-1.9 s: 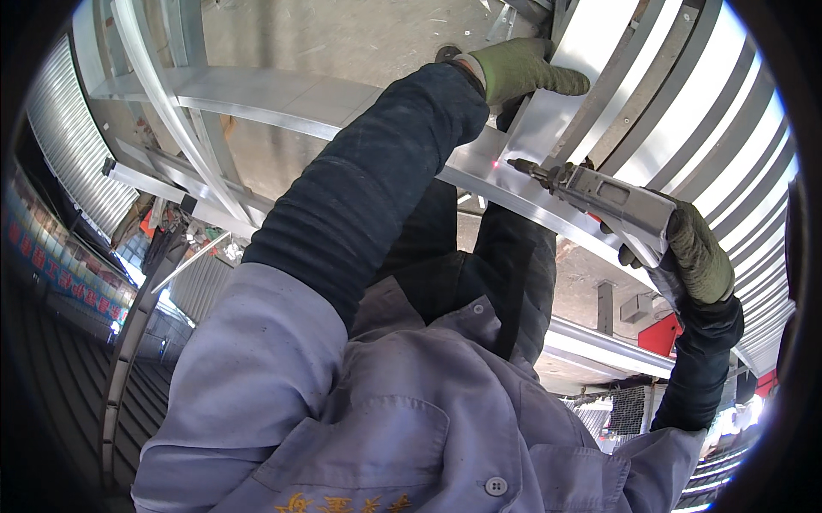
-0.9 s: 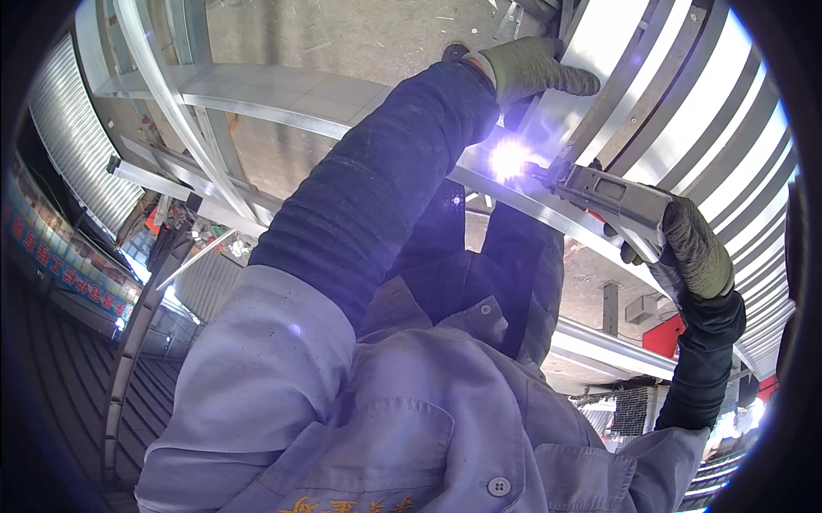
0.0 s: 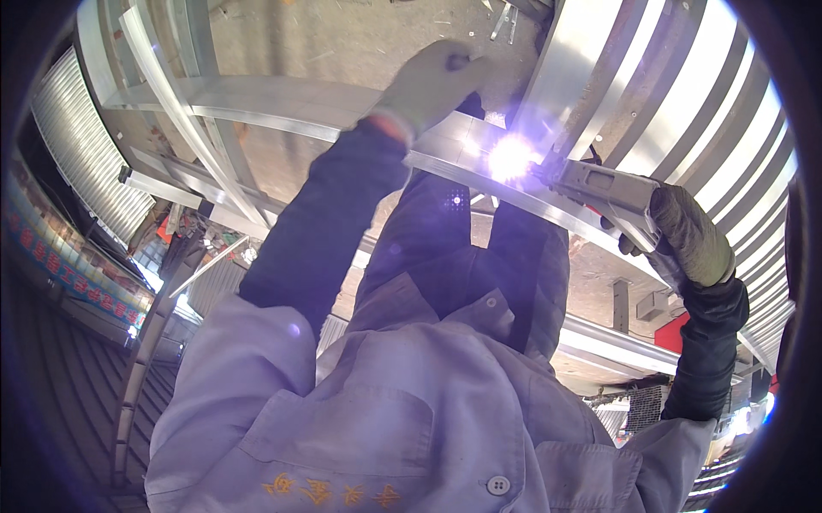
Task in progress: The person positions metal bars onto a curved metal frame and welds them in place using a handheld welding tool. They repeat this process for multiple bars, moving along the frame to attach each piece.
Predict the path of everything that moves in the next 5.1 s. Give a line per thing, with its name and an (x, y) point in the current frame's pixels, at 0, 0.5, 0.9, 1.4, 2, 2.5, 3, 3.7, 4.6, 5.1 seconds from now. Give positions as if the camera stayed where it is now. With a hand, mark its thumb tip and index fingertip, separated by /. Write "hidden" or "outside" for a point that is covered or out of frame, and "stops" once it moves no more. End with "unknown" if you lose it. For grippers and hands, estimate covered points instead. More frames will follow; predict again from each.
handheld laser welding gun: (614, 195) (616, 198) (619, 200) (621, 202) (629, 206) (640, 223) (732, 161) (685, 90) (702, 120) (702, 120)
narrow metal bar: (169, 97) (169, 97) (169, 97) (169, 97) (169, 97) (169, 97) (169, 97) (169, 97) (169, 97) (184, 40)
left hand: (489, 69)/(465, 54) (399, 87)/(385, 83) (395, 85)/(381, 82) (392, 85)/(379, 83) (390, 85)/(377, 85) (391, 85)/(379, 84) (396, 84)/(384, 86) (402, 89)/(395, 86) (279, 189)/(277, 178) (206, 104)/(197, 92)
right hand: (651, 211)/(628, 189) (651, 213)/(626, 190) (656, 216)/(627, 189) (661, 215)/(631, 188) (668, 220)/(634, 189) (687, 246)/(656, 200) (702, 168)/(743, 142) (649, 89)/(707, 88) (560, 193)/(583, 183) (547, 211)/(569, 200)

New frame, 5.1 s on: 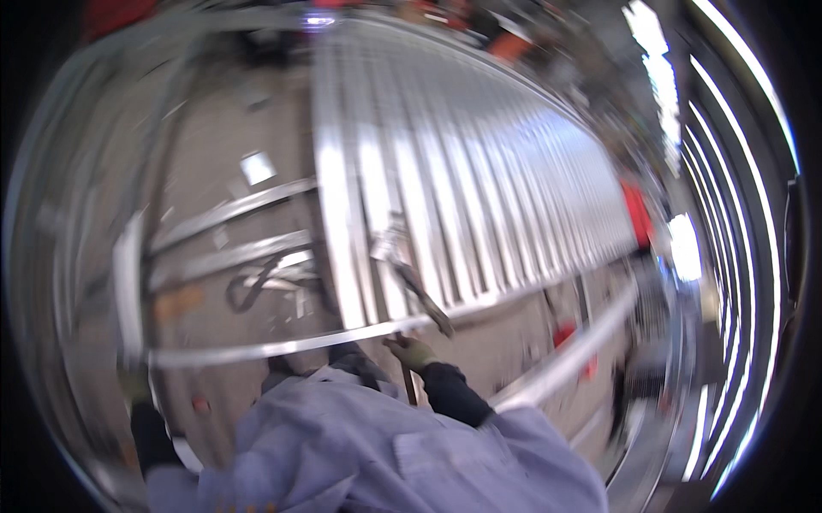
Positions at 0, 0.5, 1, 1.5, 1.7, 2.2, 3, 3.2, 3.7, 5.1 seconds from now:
narrow metal bar: (128, 301) (128, 312) (82, 317) (91, 266) (108, 231) (187, 324) (314, 226) (333, 207) (341, 177) (291, 160)
left hand: (141, 368)/(129, 356) (142, 359)/(129, 356) (129, 363)/(118, 359) (95, 328)/(90, 328) (111, 293)/(107, 291) (255, 320)/(245, 304) (322, 334)/(316, 317) (266, 353)/(259, 344) (244, 378)/(238, 373) (310, 306)/(315, 286)
right hand: (385, 347)/(392, 343) (390, 389)/(400, 391) (380, 362)/(389, 362) (362, 350)/(370, 349) (349, 333)/(357, 326) (344, 323)/(362, 276) (408, 389)/(415, 388) (398, 375)/(404, 378) (363, 299)/(364, 305) (294, 261)/(293, 248)

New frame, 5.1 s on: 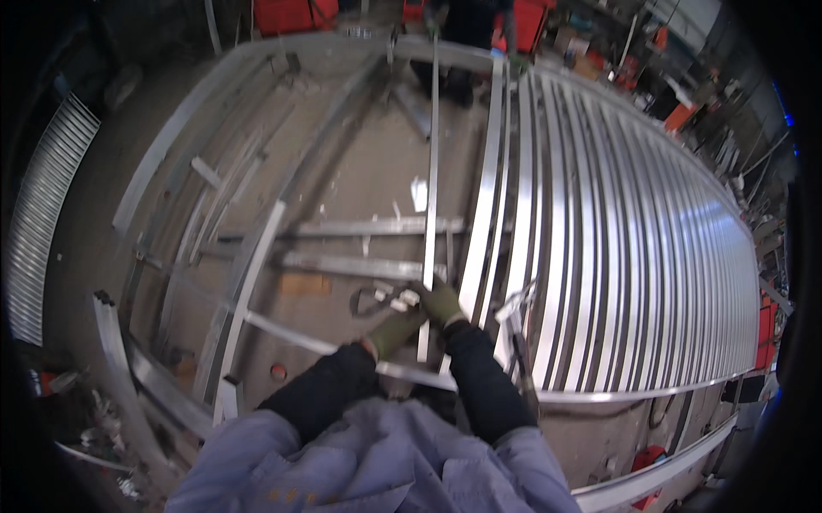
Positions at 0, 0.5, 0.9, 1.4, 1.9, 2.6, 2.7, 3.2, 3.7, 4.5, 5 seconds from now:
narrow metal bar: (432, 192) (419, 280) (425, 310) (427, 325) (425, 331) (425, 334) (425, 334) (427, 334) (429, 337) (429, 336) (429, 330)
left hand: (410, 334)/(422, 317) (424, 320)/(420, 327) (431, 334)/(428, 347) (430, 344)/(425, 352) (432, 351)/(420, 357) (425, 367)/(412, 367) (425, 367)/(413, 367) (427, 365)/(416, 366) (428, 366)/(414, 367) (427, 368)/(414, 365) (430, 351)/(427, 351)
right hand: (410, 288)/(416, 275) (465, 339)/(471, 334) (461, 355)/(471, 342) (449, 332)/(461, 316) (418, 296)/(423, 297) (421, 300)/(421, 306) (422, 300)/(422, 306) (423, 303)/(422, 311) (423, 311)/(423, 319) (425, 305)/(424, 315) (426, 302)/(423, 310)

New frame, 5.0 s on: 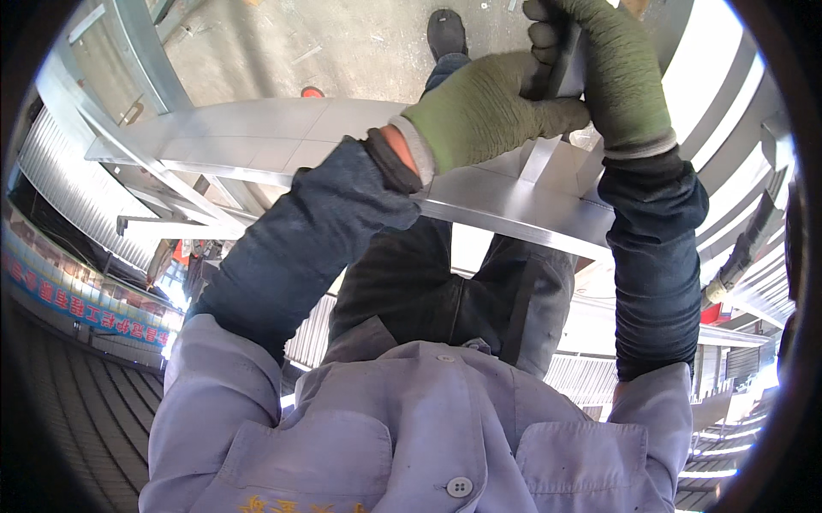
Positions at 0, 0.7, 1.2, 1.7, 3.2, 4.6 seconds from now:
handheld laser welding gun: (774, 154) (774, 154) hidden hidden (659, 228) (672, 254)
narrow metal bar: (569, 64) (667, 1) (625, 76) (624, 67) (610, 43) (676, 58)
left hand: (565, 120)/(555, 104) (566, 110)/(539, 91) (577, 108)/(536, 90) (576, 109)/(536, 92) (580, 116)/(541, 81) (512, 76)/(483, 52)

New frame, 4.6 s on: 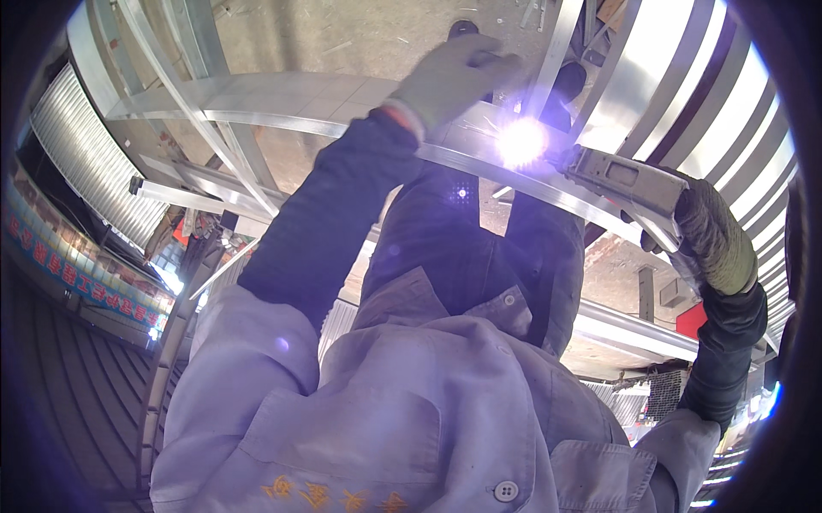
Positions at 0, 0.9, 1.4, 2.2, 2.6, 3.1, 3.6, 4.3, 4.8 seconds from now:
handheld laser welding gun: (632, 187) (738, 204) (740, 81) stops
wide rectangular metal bar: (182, 201) (182, 201) (182, 201) (182, 201) (182, 201) (182, 201) (174, 196) (155, 181) (134, 319)
left hand: (511, 67)/(492, 53) (398, 59)/(380, 57) (400, 59)/(381, 58) (413, 57)/(394, 51) (410, 207)/(398, 169) (297, 217)/(259, 208) (260, 152)/(258, 149) (164, 177)/(162, 148) (175, 298)/(146, 248)
right hand: (683, 206)/(640, 182) (746, 284)/(743, 201) (705, 93)/(751, 84) (679, 145)/(733, 130) (562, 209)/(606, 176) (537, 198)/(594, 167) (526, 225)/(564, 214) (230, 283)/(247, 199) (131, 296)/(142, 223)

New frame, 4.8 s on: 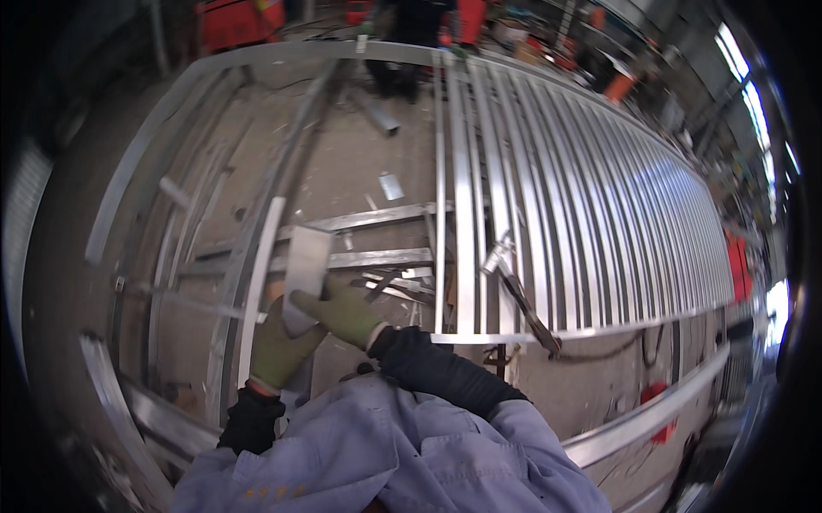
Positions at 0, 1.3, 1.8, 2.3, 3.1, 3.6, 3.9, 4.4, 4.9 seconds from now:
wide rectangular metal bar: (302, 301) (393, 204) (404, 203) (371, 203) (413, 224) (413, 275) (416, 287) (420, 295) (422, 297)
left hand: (314, 326)/(295, 303) (339, 322)/(339, 328) (358, 441)/(357, 466) (335, 323)/(332, 322) (414, 271)/(410, 281) (419, 291)/(412, 303) (420, 300)/(415, 311) (426, 312)/(415, 322) (425, 317)/(416, 324)
right hand: (295, 299)/(311, 288) (377, 279)/(368, 261) (408, 149)/(388, 159) (403, 225)/(392, 231) (415, 286)/(417, 286) (418, 295)/(423, 294) (425, 302)/(446, 289) (428, 309)/(429, 311) (427, 312)/(428, 312)

